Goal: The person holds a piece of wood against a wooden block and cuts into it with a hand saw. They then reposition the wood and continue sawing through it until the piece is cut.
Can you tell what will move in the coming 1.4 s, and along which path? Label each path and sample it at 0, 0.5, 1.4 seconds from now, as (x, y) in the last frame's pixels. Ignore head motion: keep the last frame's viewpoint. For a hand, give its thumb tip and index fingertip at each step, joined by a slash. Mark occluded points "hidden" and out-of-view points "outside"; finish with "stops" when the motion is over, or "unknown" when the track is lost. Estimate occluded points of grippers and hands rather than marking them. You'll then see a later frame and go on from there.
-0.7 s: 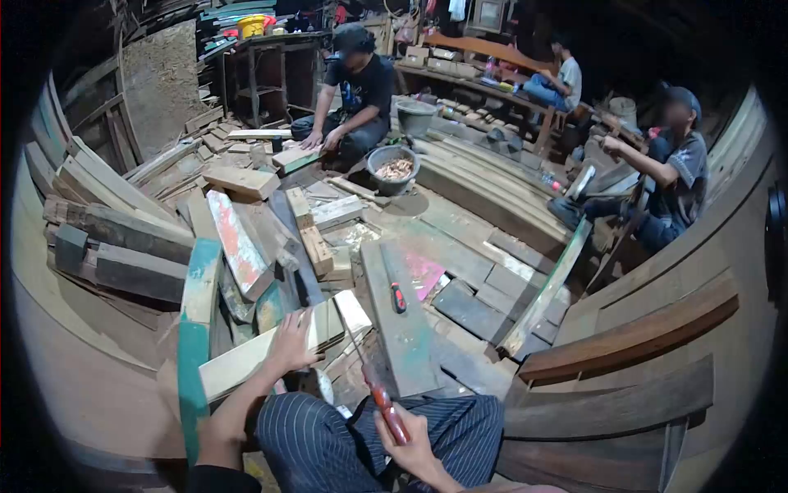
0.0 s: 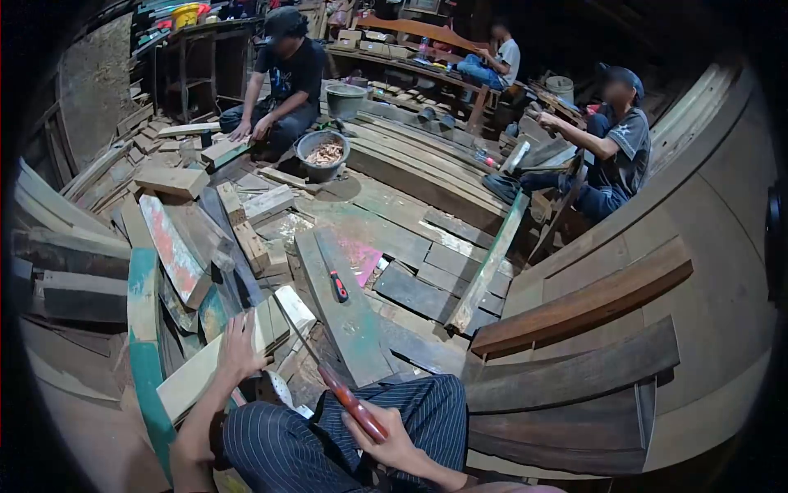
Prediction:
hand saw with red-brown handle: (326, 371) (298, 348) (318, 360)
right hand: (345, 418)/(347, 413) (311, 394)/(317, 388) (347, 430)/(353, 399)

